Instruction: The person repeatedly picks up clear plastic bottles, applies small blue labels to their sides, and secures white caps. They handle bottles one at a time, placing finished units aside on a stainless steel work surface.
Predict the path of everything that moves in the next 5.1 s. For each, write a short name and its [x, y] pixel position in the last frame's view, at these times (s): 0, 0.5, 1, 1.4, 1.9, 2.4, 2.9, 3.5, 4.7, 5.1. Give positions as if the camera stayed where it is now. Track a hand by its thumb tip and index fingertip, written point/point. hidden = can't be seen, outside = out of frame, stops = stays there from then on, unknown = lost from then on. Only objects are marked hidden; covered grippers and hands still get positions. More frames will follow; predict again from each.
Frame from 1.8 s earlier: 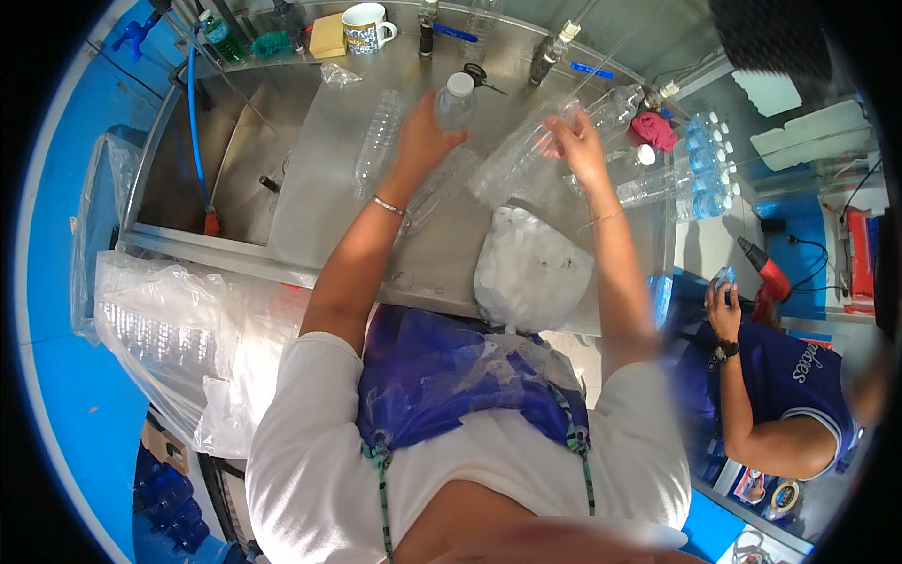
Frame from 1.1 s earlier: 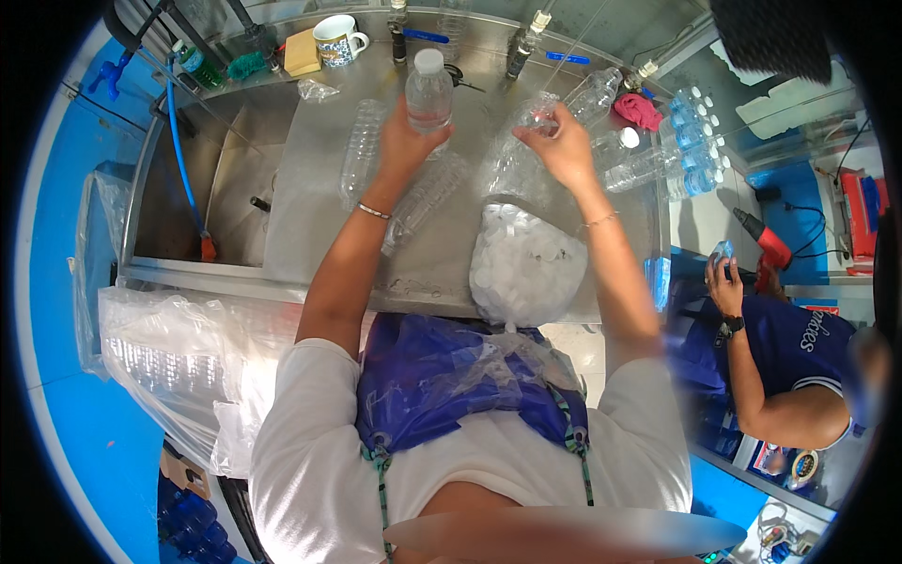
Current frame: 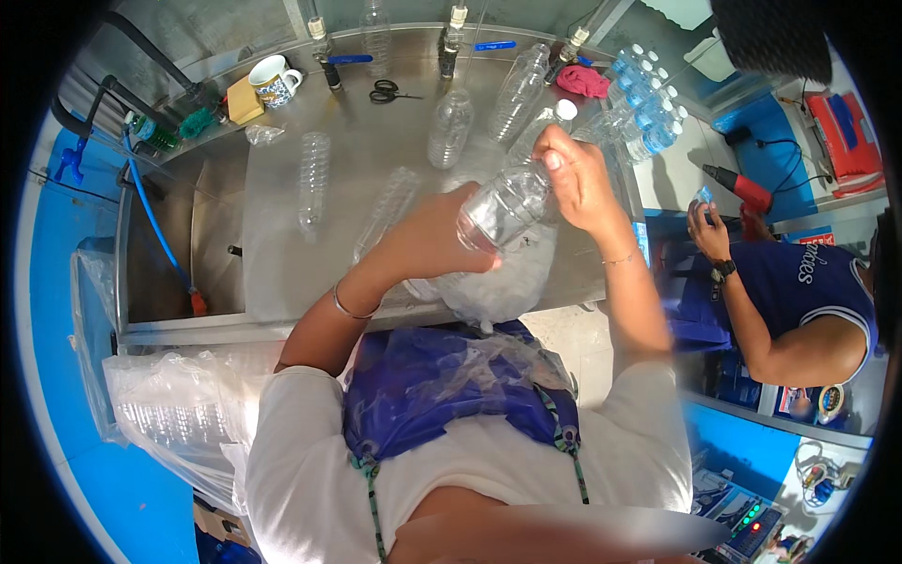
clear plastic bottle: [500, 211] [488, 241] [525, 207] [605, 189] [626, 186] stops
clear plastic bottle: [537, 135] [537, 135] [537, 135] [537, 135] [548, 132] [514, 161] [508, 191] [622, 218] [612, 216] [612, 216]
plastic bag of white caps: [500, 279] [500, 279] [500, 279] [500, 279] [500, 279] [500, 279] [500, 279] [500, 279] [486, 257] [485, 255]
left hand: [497, 277]/[504, 221] [492, 262]/[520, 247] [522, 244]/[516, 194] [552, 186]/[530, 133] [551, 157]/[529, 123] [530, 200]/[537, 175] [511, 221]/[504, 167] [500, 207]/[504, 181] [407, 167]/[410, 165] [467, 254]/[470, 210]
right hand: [541, 158]/[538, 159] [573, 165]/[555, 159] [578, 157]/[575, 175] [641, 160]/[651, 167] [574, 121]/[586, 95] [563, 94]/[543, 82] [552, 149]/[557, 163] [635, 199]/[646, 190] [493, 259]/[494, 242] [483, 257]/[474, 239]

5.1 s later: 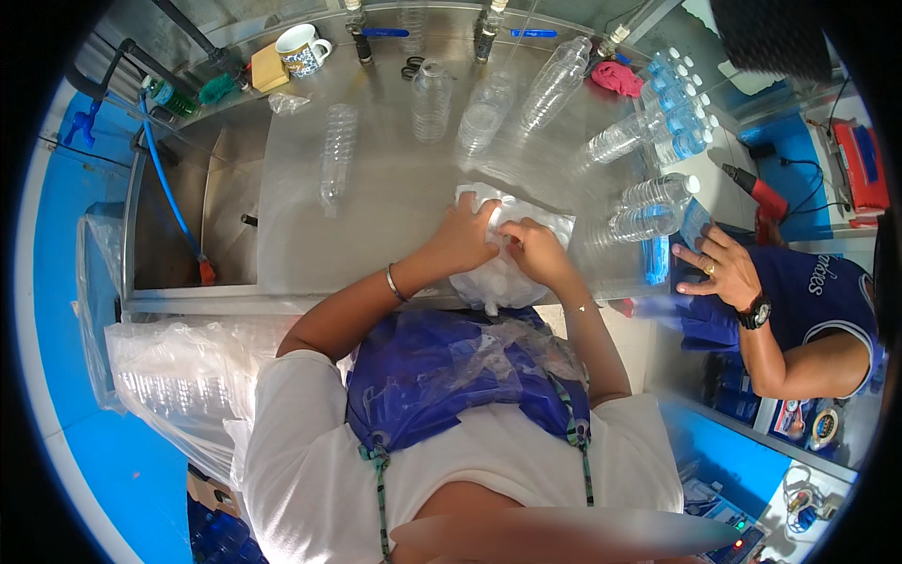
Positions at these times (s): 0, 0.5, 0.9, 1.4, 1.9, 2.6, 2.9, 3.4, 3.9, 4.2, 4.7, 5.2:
clear plastic bottle: [653, 193] [653, 193] [653, 193] [653, 193] [653, 193] [653, 193] [653, 193] [653, 193] [668, 189] [691, 184] [697, 178] [697, 178]
plastic bag of white caps: [510, 250] [510, 250] [508, 249] [504, 251] [510, 249] [505, 251] [505, 250] [510, 250] [509, 250] [525, 241] [540, 235] [538, 233]
left hand: [491, 246]/[497, 202] [475, 242]/[498, 212] [475, 241]/[495, 224] [474, 242]/[493, 225] [474, 243]/[494, 225] [473, 242]/[494, 224] [473, 241]/[493, 220] [475, 240]/[489, 215] [475, 239]/[485, 216] [492, 227]/[496, 205] [511, 229]/[510, 202] [491, 231]/[491, 207]
right hand: [506, 250]/[498, 231] [496, 264]/[498, 227] [498, 254]/[504, 242] [518, 250]/[527, 242] [606, 244]/[622, 244] [517, 265]/[535, 262] [513, 259]/[529, 254] [583, 228]/[603, 228] [643, 186]/[666, 189] [674, 179]/[691, 187] [644, 200]/[653, 189] [630, 96]/[625, 87]

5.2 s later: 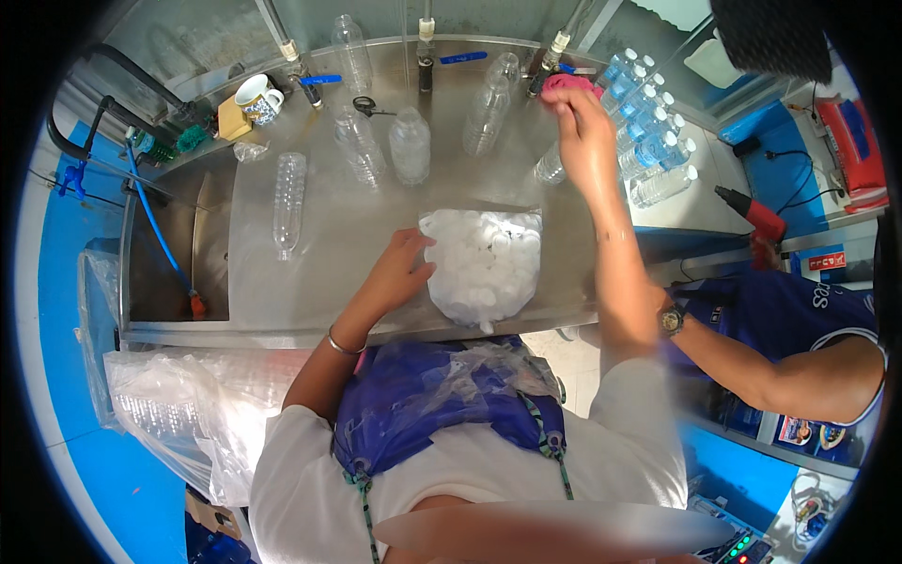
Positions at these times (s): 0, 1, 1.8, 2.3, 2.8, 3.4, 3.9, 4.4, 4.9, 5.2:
clear plastic bottle: [409, 145] [409, 145] [409, 145] [416, 147] [421, 147] [417, 149] [413, 148] [409, 157] [413, 200] [381, 212]
white bottle cap: hidden hidden hidden [469, 220] [467, 198] [451, 181] [447, 177] [443, 173] [439, 169] [407, 186]
left hand: [431, 266]/[432, 242] [390, 282]/[395, 260] [392, 249]/[394, 223] [438, 166]/[396, 131] [439, 164]/[404, 133] [438, 179]/[404, 148] [432, 181]/[403, 153] [432, 186]/[405, 154] [425, 228]/[396, 186] [388, 165]/[359, 129]
right hand: [560, 107]/[556, 99] [558, 87]/[570, 78] [473, 218]/[472, 207] [460, 224]/[455, 220] [463, 198]/[452, 194] [433, 157]/[426, 153] [422, 146]/[413, 147] [421, 138]/[409, 139] [438, 161]/[427, 153] [417, 196]/[402, 169]

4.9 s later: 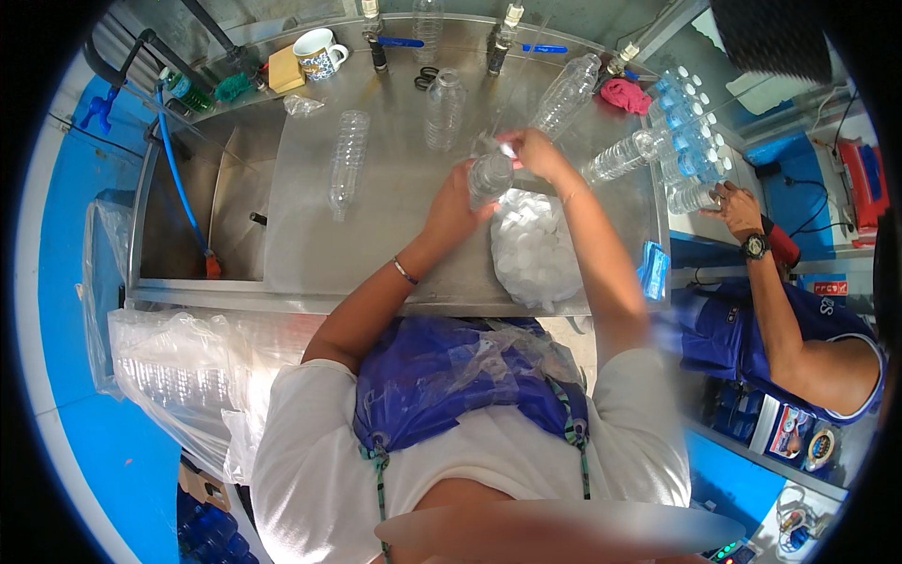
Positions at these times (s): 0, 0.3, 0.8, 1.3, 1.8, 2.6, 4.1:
clear plastic bottle: [488, 175] [480, 180] [482, 181] [423, 134] [421, 134] [425, 141] [625, 216]
clear plastic bottle: [444, 110] [443, 110] [500, 119] [497, 111] [491, 137] [495, 133] [503, 125]
white bottle cap: [506, 149] [497, 160] [497, 164] [429, 109] [428, 107] [433, 98] [668, 204]
left hand: [490, 205]/[467, 160] [456, 139]/[431, 98] [466, 185]/[469, 134] [443, 161]/[409, 125] [440, 157]/[406, 121] [449, 165]/[420, 135] [591, 248]/[598, 195]
right hand: [507, 142]/[495, 132] [504, 171]/[495, 143] [495, 123]/[527, 82] [488, 114]/[519, 81] [495, 112]/[513, 94] [486, 127]/[517, 98] [650, 197]/[660, 195]

